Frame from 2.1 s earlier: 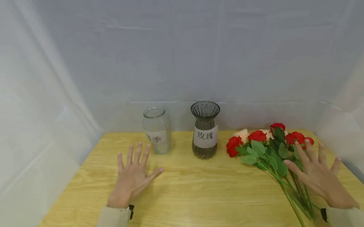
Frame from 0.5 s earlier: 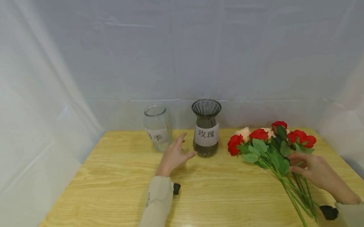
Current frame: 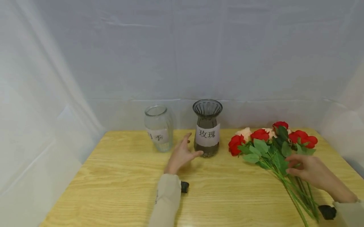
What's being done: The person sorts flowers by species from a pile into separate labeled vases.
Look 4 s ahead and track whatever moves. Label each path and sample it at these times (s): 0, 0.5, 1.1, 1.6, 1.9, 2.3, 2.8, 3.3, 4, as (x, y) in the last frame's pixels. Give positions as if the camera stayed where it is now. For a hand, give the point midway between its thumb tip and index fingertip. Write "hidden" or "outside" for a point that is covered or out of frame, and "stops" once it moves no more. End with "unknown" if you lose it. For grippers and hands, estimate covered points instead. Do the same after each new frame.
red rose with green stem: (257, 158) (257, 158) (257, 158) (257, 158) (257, 158) (258, 156) (265, 144) (283, 136) (290, 142)
right hand: (277, 163) (277, 165) (274, 170) (278, 178) (279, 181) (278, 180) (274, 167) (276, 160) (274, 159)

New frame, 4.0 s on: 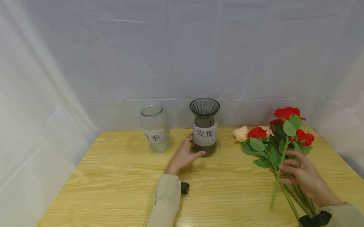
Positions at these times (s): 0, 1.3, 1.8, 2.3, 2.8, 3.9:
red rose with green stem: (287, 140) (301, 146) (297, 139) (294, 132) (289, 124) (292, 107)
right hand: (271, 157) (279, 153) (273, 143) (268, 135) (263, 128) (264, 106)

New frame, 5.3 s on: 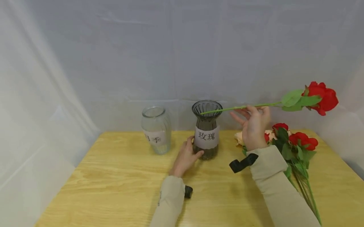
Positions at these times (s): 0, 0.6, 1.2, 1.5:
red rose with green stem: (279, 104) (274, 96) (264, 87) (254, 85)
right hand: (243, 104) (237, 102) (229, 101) (222, 104)

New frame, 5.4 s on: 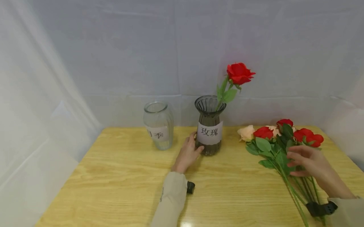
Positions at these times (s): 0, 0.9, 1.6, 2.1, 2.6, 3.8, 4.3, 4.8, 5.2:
red rose with green stem: (277, 160) (277, 160) (277, 160) (277, 160) (278, 161) (286, 157) (288, 152) (295, 146) (300, 143)
right hand: (278, 149) (283, 162) (281, 171) (279, 173) (277, 180) (284, 175) (283, 169) (283, 162) (284, 158)

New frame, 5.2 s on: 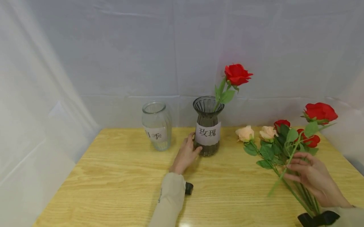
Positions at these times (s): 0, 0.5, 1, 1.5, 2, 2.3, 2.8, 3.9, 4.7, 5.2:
red rose with green stem: (297, 144) (298, 142) (302, 137) (305, 132) (304, 129) (305, 127) (294, 124) (283, 107) (283, 100) (284, 97)
right hand: (281, 158) (282, 153) (283, 147) (281, 142) (281, 139) (279, 136) (271, 131) (258, 111) (254, 105) (249, 102)

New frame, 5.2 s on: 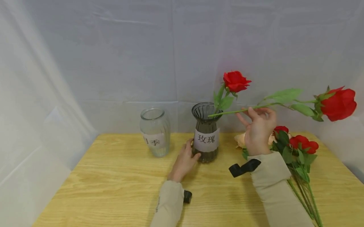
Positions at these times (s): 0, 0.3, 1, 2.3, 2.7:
red rose with green stem: (283, 103) (278, 102) (271, 96) (255, 99) (219, 97)
right hand: (247, 108) (240, 108) (233, 107) (223, 107) (204, 108)

